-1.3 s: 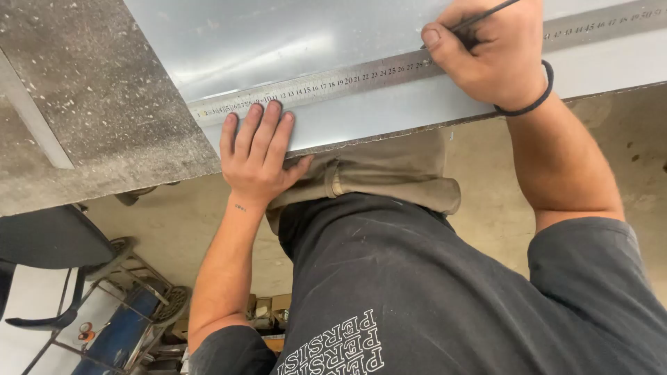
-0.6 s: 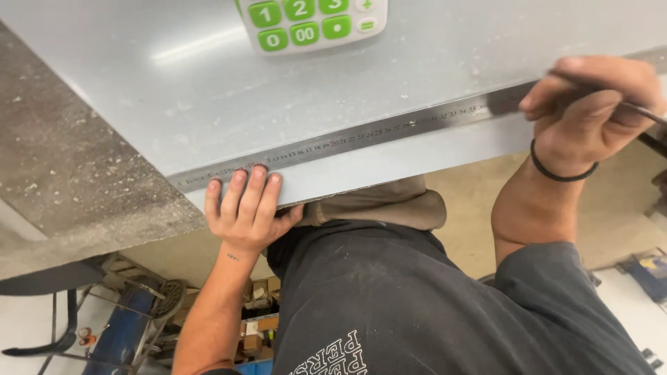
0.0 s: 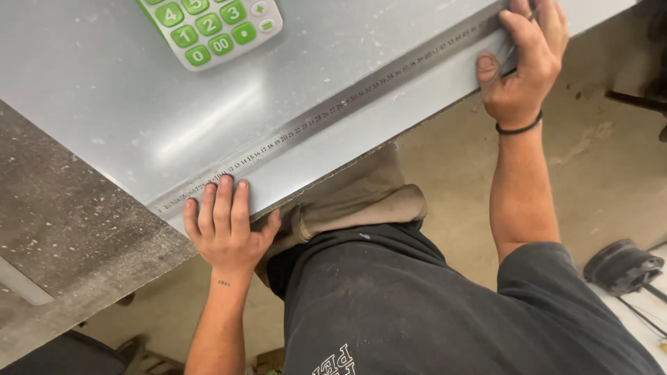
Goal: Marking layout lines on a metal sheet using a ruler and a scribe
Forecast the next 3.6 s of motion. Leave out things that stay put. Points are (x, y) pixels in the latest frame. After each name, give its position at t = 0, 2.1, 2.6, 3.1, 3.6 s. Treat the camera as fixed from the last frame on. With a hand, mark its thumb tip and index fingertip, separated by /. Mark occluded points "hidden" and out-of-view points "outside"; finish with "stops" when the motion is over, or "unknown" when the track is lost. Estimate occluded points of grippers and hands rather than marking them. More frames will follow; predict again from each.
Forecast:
long steel ruler: (360, 96) (293, 182) (288, 183) (278, 190) (250, 205)
thin metal scribe: (513, 57) hidden hidden hidden (288, 217)
left hand: (279, 209)/(243, 183) (258, 224)/(257, 206) (248, 227)/(255, 204) (243, 232)/(251, 208) (197, 223)/(209, 214)

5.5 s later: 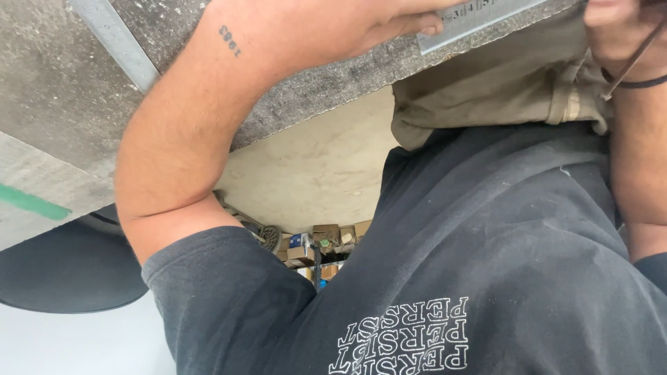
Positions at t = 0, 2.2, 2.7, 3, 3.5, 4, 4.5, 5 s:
long steel ruler: (490, 12) (511, 13) (516, 10) outside outside outside outside outside
thin metal scribe: (636, 57) (642, 67) (636, 69) outside (523, 101) (488, 110) (486, 105) (488, 104)
right hand: outside/(607, 12) outside/(627, 19) outside (634, 37)/(617, 6) (472, 63)/(487, 75) (451, 48)/(476, 80) (456, 47)/(484, 84) (457, 46)/(481, 83)

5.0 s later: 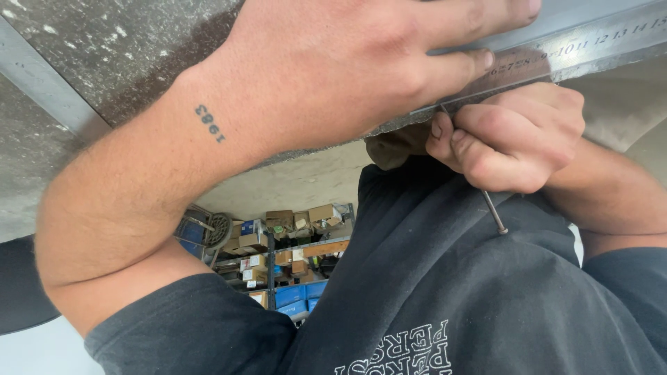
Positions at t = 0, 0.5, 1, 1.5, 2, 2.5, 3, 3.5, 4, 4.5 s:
long steel ruler: (550, 56) (556, 58) (554, 57) (567, 61) (568, 57) (566, 55) (570, 54) (582, 63) (640, 52) (661, 40)
thin metal scribe: (474, 170) (482, 178) (488, 180) (524, 174) (512, 169) (511, 167) (514, 171) (515, 175) (561, 162) (562, 156)
left hand: (448, 60)/(494, 42) (447, 58)/(525, 49) (439, 76)/(494, 44) (449, 74)/(472, 57) (454, 56)/(476, 67) (451, 50)/(458, 65) (457, 65)/(453, 73) (472, 83)/(469, 77) (470, 74)/(475, 68) (501, 66)/(472, 75)
right hand: (449, 113)/(467, 147) (444, 106)/(469, 145) (443, 114)/(474, 145) (475, 121)/(499, 137) (474, 110)/(493, 135) (476, 108)/(494, 137) (474, 101)/(500, 139) (474, 110)/(511, 145) (522, 106)/(552, 132) (529, 100)/(555, 133)

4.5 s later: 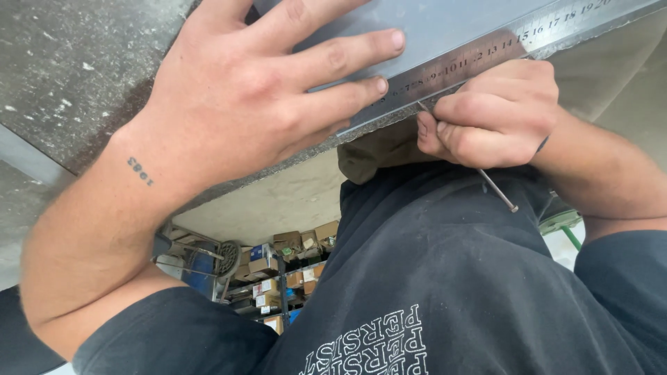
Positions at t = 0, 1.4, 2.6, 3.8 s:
long steel ruler: (495, 50) (490, 46) (483, 49) (477, 50)

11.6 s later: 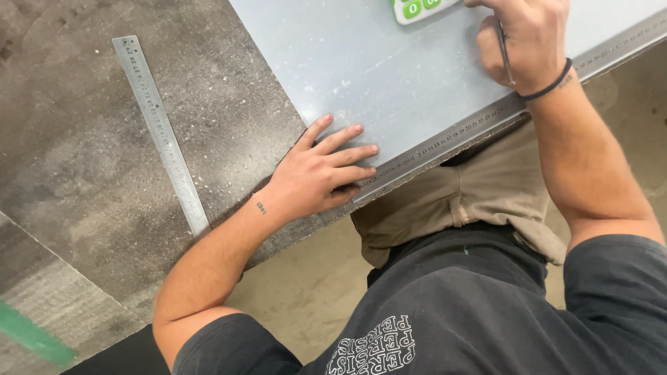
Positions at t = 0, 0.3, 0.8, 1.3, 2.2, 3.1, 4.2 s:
long steel ruler: (500, 112) (498, 115) (492, 116) (479, 125) (417, 152) (415, 145) (410, 148)
thin metal scribe: (503, 50) (505, 55) (507, 56) (484, 111) (446, 199) (435, 193) (440, 197)
left hand: (358, 187)/(370, 173) (359, 186)/(371, 173) (360, 187)/(371, 173) (361, 188)/(373, 174) (364, 180)/(373, 170) (369, 168)/(370, 166) (367, 167)/(369, 168)
right hand: (499, 25)/(475, 4) (500, 23)/(474, 7) (492, 33)/(489, 20) unknown

